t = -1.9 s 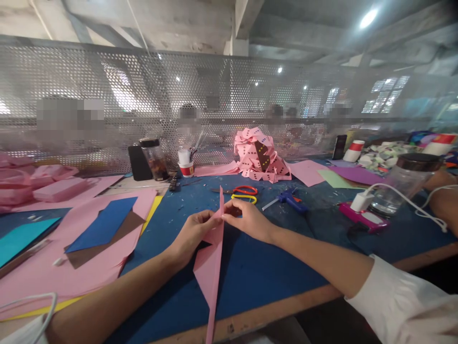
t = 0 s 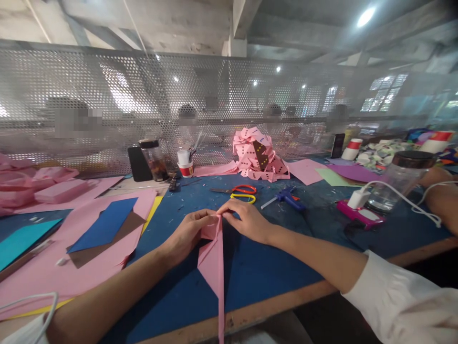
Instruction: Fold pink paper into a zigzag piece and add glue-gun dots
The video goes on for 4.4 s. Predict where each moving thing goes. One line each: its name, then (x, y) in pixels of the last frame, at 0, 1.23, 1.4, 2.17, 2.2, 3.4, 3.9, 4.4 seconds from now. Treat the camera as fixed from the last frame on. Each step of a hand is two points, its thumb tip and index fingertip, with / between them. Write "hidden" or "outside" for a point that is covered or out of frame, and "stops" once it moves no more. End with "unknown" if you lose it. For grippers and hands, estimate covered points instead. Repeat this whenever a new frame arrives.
folded pink paper: (214, 256) (223, 255) (223, 256) (224, 259) (224, 258) (224, 259) (224, 252) (225, 250)
right hand: (225, 214)/(218, 217) (221, 216)/(224, 219) (221, 217)/(224, 221) (220, 219)/(225, 225) (220, 219)/(225, 225) (221, 219)/(226, 226) (218, 223)/(227, 228) (217, 222)/(230, 229)

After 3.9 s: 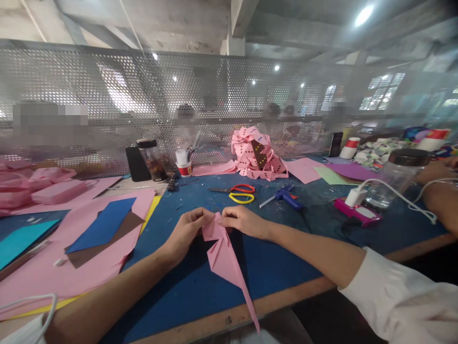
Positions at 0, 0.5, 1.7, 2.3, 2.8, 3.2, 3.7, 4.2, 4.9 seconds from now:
folded pink paper: (223, 251) (224, 248) (223, 243) (220, 241) (221, 237) (220, 236) (220, 240) (221, 236) (219, 235)
left hand: (216, 215)/(213, 222) (214, 213)/(212, 221) (210, 209)/(205, 222) (207, 207)/(205, 218) (206, 205)/(202, 218) (207, 205)/(199, 219) (207, 207)/(205, 216) (207, 205)/(200, 218) (208, 206)/(207, 215)

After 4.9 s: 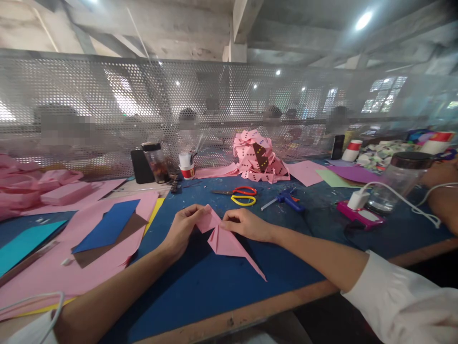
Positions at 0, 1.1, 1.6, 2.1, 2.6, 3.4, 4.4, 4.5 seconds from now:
folded pink paper: (221, 237) (223, 238) (220, 233) (218, 225) (215, 225) (212, 222) (207, 217) (207, 217)
left hand: (210, 208)/(209, 217) (210, 208)/(207, 218) (219, 215)/(218, 219) (215, 210)/(217, 214) (218, 214)/(218, 215) (218, 215)/(219, 216) (212, 208)/(212, 212) (212, 207)/(212, 213)

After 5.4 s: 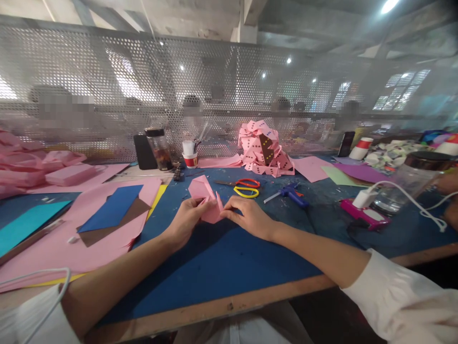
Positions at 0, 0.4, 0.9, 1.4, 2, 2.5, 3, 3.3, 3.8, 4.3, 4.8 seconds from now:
folded pink paper: (208, 201) (209, 201) (211, 201) (212, 201) (208, 199) (209, 200) (209, 200) (211, 199) (211, 204) (211, 203) (221, 207)
left hand: (218, 202)/(220, 203) (219, 203)/(219, 207) (220, 205)/(221, 208) (221, 206)/(221, 212) (218, 201)/(218, 208) (218, 202)/(217, 210) (218, 203)/(218, 209) (219, 202)/(220, 205) (214, 198)/(212, 200) (213, 196)/(211, 198) (214, 204)/(222, 194)
right hand: (222, 215)/(224, 216) (222, 213)/(227, 214) (221, 213)/(226, 212) (222, 213)/(227, 213) (220, 215)/(223, 219) (219, 215)/(225, 219) (220, 216)/(224, 221) (223, 209)/(229, 217) (225, 211)/(231, 217) (225, 206)/(230, 215) (228, 206)/(231, 207)

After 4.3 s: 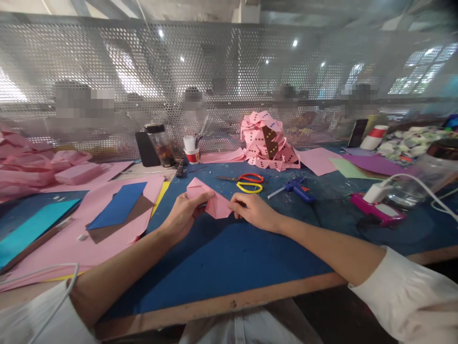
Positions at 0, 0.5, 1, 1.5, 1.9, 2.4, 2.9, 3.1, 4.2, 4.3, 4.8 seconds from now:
folded pink paper: (213, 201) (223, 204) (224, 208) (223, 207) (222, 207) (224, 211) (224, 212) (222, 209) (220, 207) (220, 207) (224, 214)
left hand: (214, 193)/(213, 195) (215, 201)/(223, 191) (218, 203)/(222, 202) (219, 203)/(222, 204) (220, 202)/(222, 200) (223, 205)/(225, 207) (225, 206)/(228, 205) (222, 204)/(224, 203) (219, 200)/(222, 200) (220, 201)/(222, 200) (226, 208)/(228, 207)
right hand: (226, 203)/(232, 212) (230, 203)/(234, 204) (230, 198)/(235, 204) (231, 195)/(238, 204) (232, 195)/(241, 204) (235, 195)/(238, 202) (228, 202)/(232, 205) (231, 197)/(232, 203) (233, 195)/(238, 206) (232, 194)/(239, 206) (229, 200)/(233, 204)

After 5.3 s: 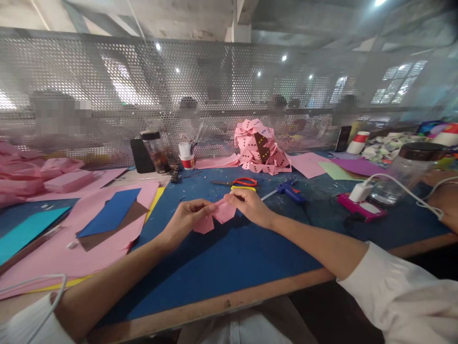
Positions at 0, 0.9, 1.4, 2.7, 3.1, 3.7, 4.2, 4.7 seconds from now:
folded pink paper: (218, 211) (218, 206) (217, 206) (217, 212) (219, 212) (219, 208) (219, 202) (216, 196)
left hand: (217, 206)/(217, 213) (213, 201)/(215, 211) (213, 202)/(213, 210) (215, 204)/(216, 213) (216, 205)/(215, 214) (213, 202)/(210, 215) (209, 199)/(213, 201) (209, 198)/(209, 192)
right hand: (226, 196)/(234, 207) (233, 188)/(242, 202) (231, 190)/(234, 199) (227, 195)/(236, 205) (230, 190)/(241, 202) (233, 186)/(244, 199) (237, 182)/(246, 196) (233, 185)/(233, 191)

